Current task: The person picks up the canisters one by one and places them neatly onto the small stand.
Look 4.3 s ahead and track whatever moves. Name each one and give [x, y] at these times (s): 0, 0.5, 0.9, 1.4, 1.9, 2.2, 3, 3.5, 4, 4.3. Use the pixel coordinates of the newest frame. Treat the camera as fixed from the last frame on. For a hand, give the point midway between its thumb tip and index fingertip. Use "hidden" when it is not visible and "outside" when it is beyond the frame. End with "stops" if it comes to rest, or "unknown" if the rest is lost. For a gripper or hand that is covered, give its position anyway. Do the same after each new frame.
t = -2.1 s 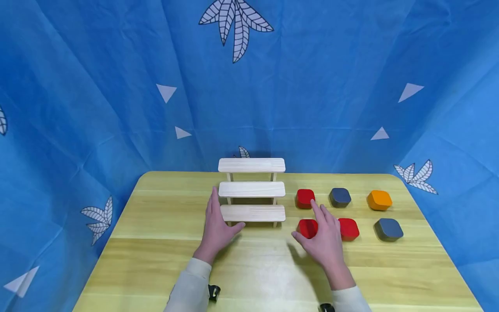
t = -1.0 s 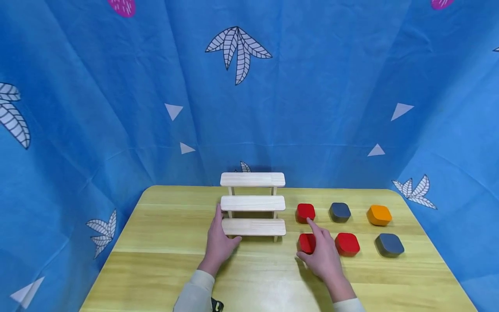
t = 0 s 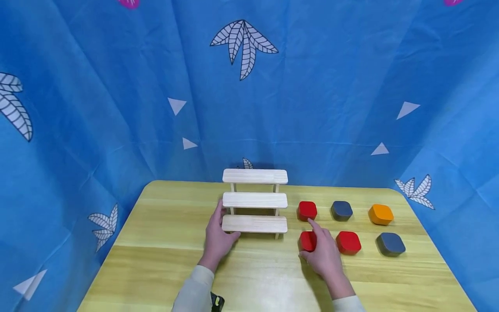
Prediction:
red rounded square canister: [308, 241] [308, 241] [308, 240] [308, 239] [305, 236] [302, 236] [290, 232] [284, 229] [279, 227] [276, 226]
right hand: [306, 234] [306, 234] [306, 234] [305, 233] [302, 232] [300, 230] [288, 226] [282, 224] [277, 222] [274, 222]

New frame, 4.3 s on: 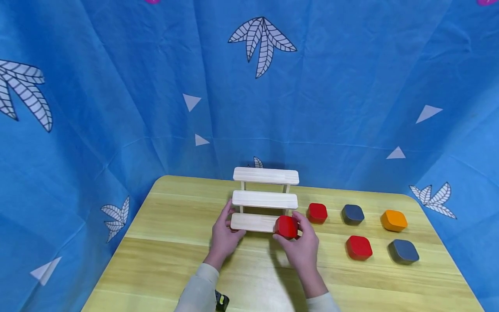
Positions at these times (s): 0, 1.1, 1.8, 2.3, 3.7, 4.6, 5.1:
red rounded square canister: [286, 227] [276, 225] [271, 225] [267, 224] [253, 219] [248, 218] [246, 218]
right hand: [284, 222] [273, 220] [268, 220] [264, 219] [253, 213] [249, 211] [247, 212]

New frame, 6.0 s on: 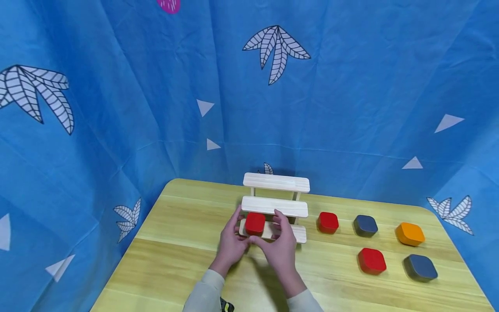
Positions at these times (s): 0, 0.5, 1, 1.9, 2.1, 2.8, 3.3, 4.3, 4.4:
right hand: [264, 221] [275, 222] [289, 223] [313, 227] [319, 228] [326, 229] [327, 229] stops

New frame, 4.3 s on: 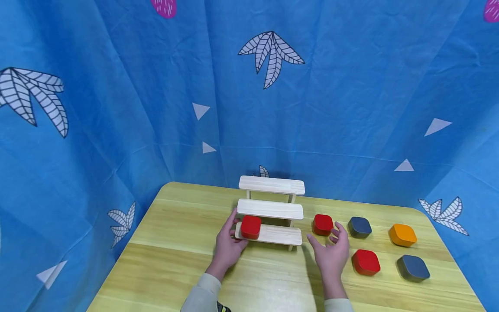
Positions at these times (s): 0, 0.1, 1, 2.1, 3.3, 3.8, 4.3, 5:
right hand: [323, 227] [323, 227] [326, 224] [324, 219] [321, 219] [322, 218] [322, 218] [326, 215]

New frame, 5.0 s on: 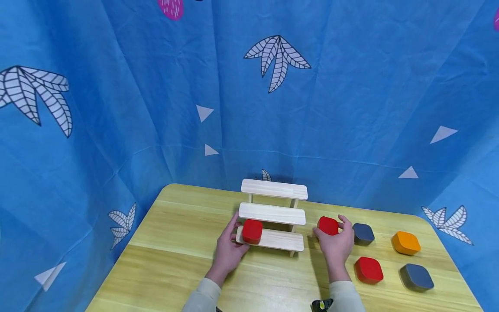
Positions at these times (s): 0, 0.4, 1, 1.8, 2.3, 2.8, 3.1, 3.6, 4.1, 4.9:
red rounded square canister: [327, 227] [329, 222] [328, 217] [325, 211] [320, 207] [312, 201] [307, 199] [299, 195] [292, 191] [280, 188]
right hand: [328, 221] [330, 216] [329, 211] [327, 204] [321, 201] [313, 194] [307, 192] [299, 188] [292, 184] [279, 182]

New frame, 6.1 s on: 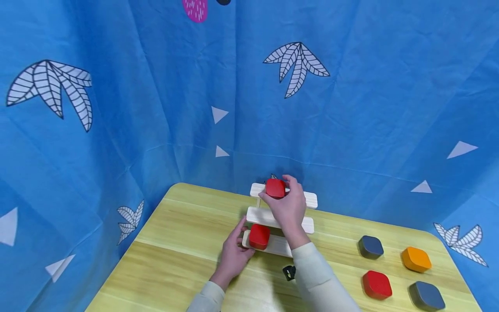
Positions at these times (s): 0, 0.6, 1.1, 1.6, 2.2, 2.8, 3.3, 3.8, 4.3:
right hand: [274, 184] [267, 181] [266, 181] [267, 183] [273, 188] [284, 194] [293, 202] [303, 208] [310, 213]

